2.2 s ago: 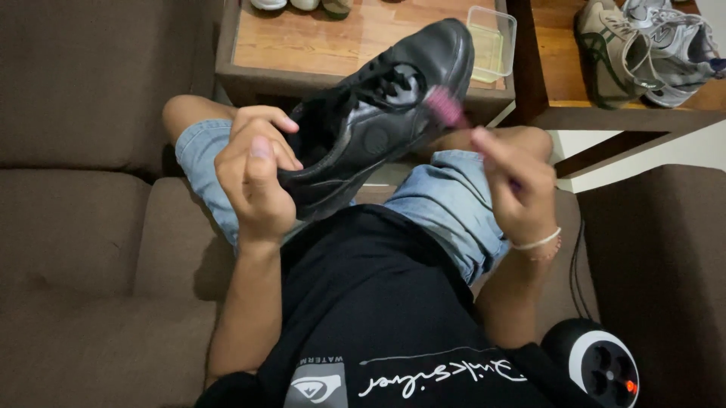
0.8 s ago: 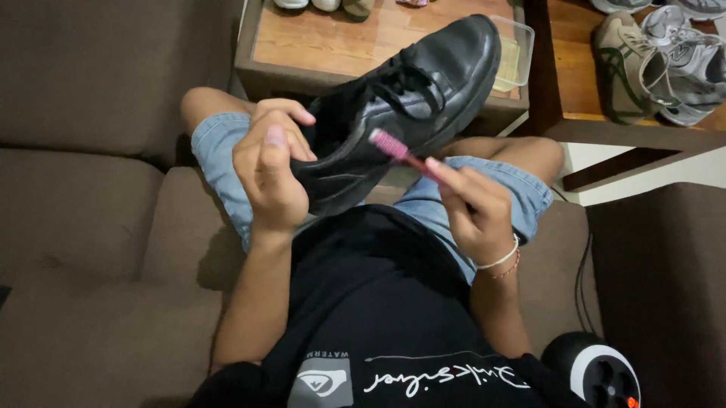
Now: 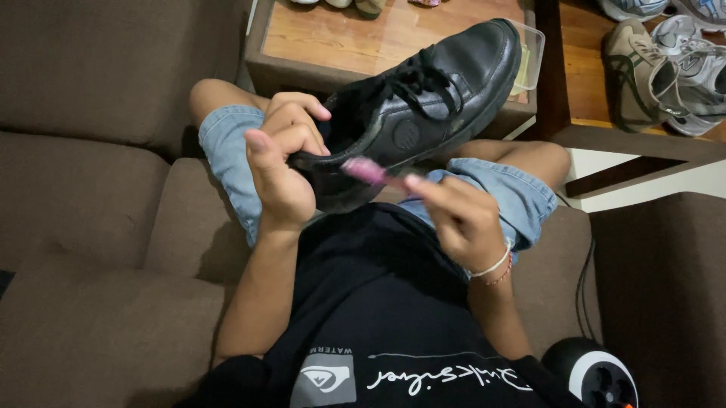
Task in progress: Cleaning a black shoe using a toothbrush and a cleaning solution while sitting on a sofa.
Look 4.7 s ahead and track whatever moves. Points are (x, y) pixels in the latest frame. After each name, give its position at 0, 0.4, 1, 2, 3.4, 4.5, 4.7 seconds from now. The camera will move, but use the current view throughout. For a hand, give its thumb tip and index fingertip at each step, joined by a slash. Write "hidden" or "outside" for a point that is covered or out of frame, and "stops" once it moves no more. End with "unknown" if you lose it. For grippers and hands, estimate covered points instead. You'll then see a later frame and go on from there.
pink toothbrush: (399, 185) (420, 166) (478, 147) (503, 151) (500, 134) (468, 163) (498, 138)
left hand: (246, 138)/(319, 174) (243, 140)/(319, 176) (264, 136)/(322, 179) (286, 131)/(323, 184) (278, 129)/(319, 179) (270, 129)/(317, 179) (271, 128)/(316, 179)
right hand: (432, 196)/(411, 183) (443, 184)/(425, 161) (495, 170)/(479, 147) (520, 172)/(507, 151) (514, 156)/(505, 128) (482, 174)/(469, 154) (512, 157)/(501, 128)

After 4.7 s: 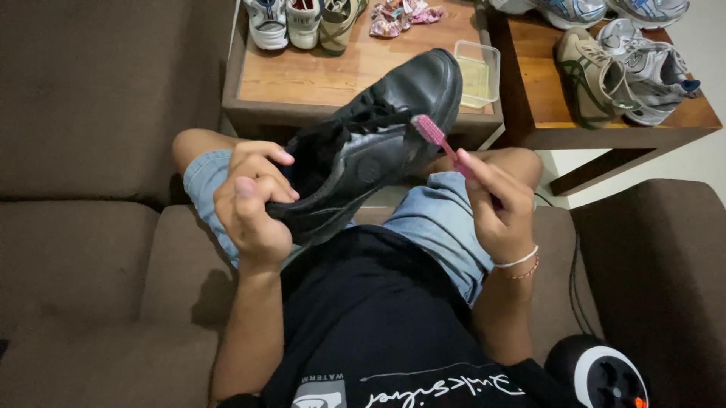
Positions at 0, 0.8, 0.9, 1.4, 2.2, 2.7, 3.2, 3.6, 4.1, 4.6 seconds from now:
black leather shoe: (365, 147) (361, 147) (363, 148) (363, 149) (379, 140) (371, 139) (371, 141) (361, 112) (342, 86) (351, 67)
pink toothbrush: (453, 156) (429, 174) (441, 152) (437, 165) (444, 150) (461, 142) (472, 123) (462, 115) (479, 72) (469, 73)
left hand: (237, 177)/(289, 215) (235, 177)/(288, 216) (236, 176)/(288, 215) (239, 174)/(287, 215) (292, 225)/(300, 239) (291, 214)/(298, 234) (293, 202)/(299, 226) (282, 117)/(300, 157) (283, 84)/(299, 113) (303, 64)/(314, 85)
right hand: (468, 172)/(453, 148) (455, 186)/(432, 169) (461, 173)/(443, 146) (461, 183)/(439, 161) (462, 171)/(450, 145) (478, 166)/(465, 137) (492, 152)/(481, 122) (474, 140)/(466, 111) (482, 98)/(484, 72) (474, 98)/(472, 75)

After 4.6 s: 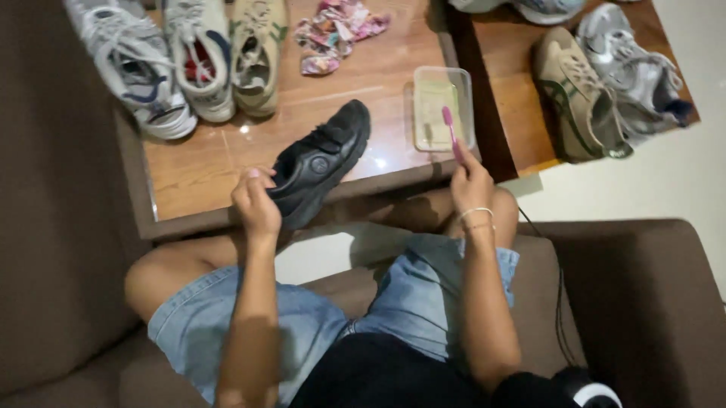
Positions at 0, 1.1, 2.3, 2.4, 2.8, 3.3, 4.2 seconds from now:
black leather shoe: (316, 162) (325, 168) (332, 167) (331, 167) (333, 167) stops
pink toothbrush: (454, 138) (372, 177) (370, 201) (380, 187) (393, 174) (386, 183) (388, 185)
left hand: (255, 171)/(273, 191) (272, 180)/(283, 177) (281, 181)/(290, 176) (281, 182)/(289, 175) (286, 183)/(292, 176) (289, 186)/(295, 174) (291, 188)/(297, 164)
right hand: (460, 168)/(457, 140) (388, 204)/(379, 181) (389, 221)/(374, 203) (397, 209)/(384, 191) (408, 199)/(400, 177) (399, 204)/(390, 186) (402, 206)/(392, 186)

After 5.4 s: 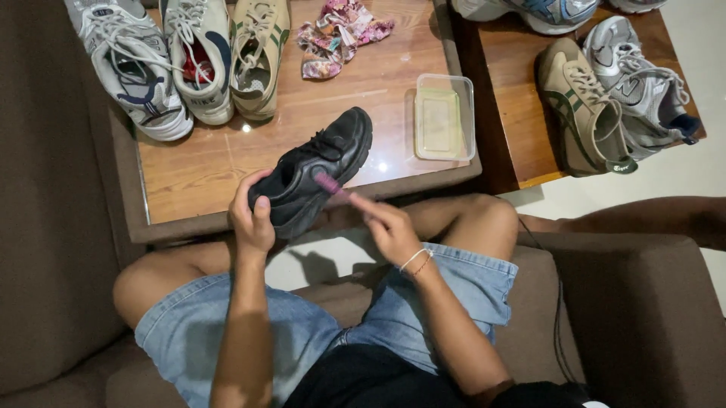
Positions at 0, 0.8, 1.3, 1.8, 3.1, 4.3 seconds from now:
pink toothbrush: (348, 197) (365, 188) (374, 177) (451, 144) (374, 177) (362, 187)
right hand: (366, 218)/(349, 197) (379, 206)/(367, 188) (389, 199)/(379, 183) (457, 176)/(456, 148) (390, 197)/(379, 180) (375, 209)/(362, 188)

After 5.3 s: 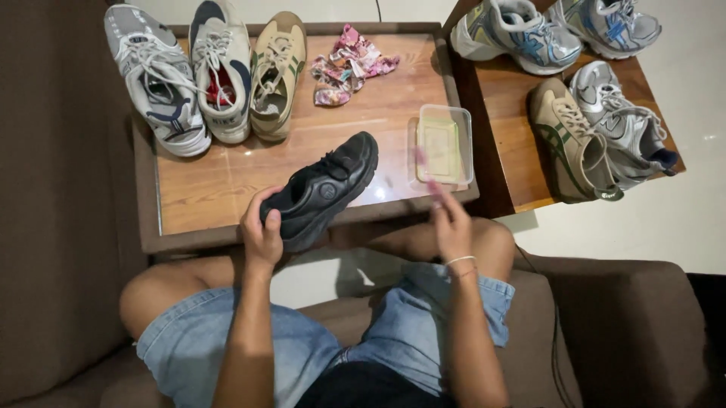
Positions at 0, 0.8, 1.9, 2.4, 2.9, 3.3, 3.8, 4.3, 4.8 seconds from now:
pink toothbrush: (431, 181) (375, 193) (438, 179) (364, 204) (376, 188) (363, 207) (433, 189) (453, 177) (370, 202)
right hand: (433, 204)/(432, 184) (393, 218)/(380, 194) (439, 207)/(439, 182) (378, 223)/(365, 203) (390, 211)/(381, 189) (380, 224)/(366, 205) (431, 203)/(428, 181) (456, 205)/(455, 178) (386, 223)/(372, 204)

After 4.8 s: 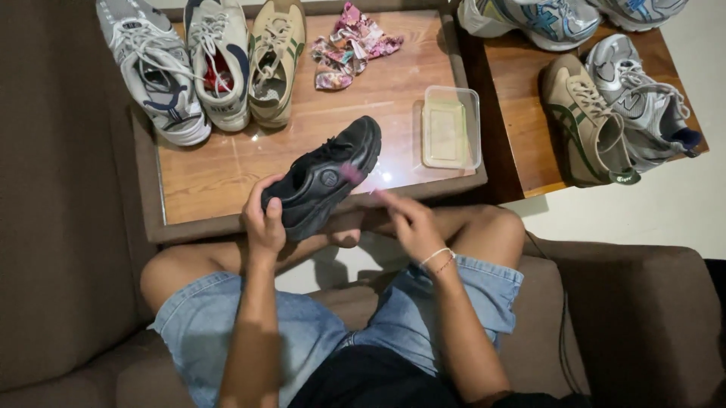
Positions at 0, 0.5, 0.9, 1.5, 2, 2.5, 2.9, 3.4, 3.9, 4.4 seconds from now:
pink toothbrush: (373, 190) (371, 189) (375, 189) (355, 203) (366, 185) (344, 209) (367, 186) (452, 156) (452, 168) (372, 198)
right hand: (390, 211)/(375, 192) (391, 209)/(376, 189) (394, 207)/(379, 190) (376, 222)/(362, 202) (382, 210)/(371, 187) (364, 226)/(348, 209) (382, 209)/(371, 188) (453, 186)/(454, 162) (456, 192)/(458, 170) (390, 216)/(378, 199)

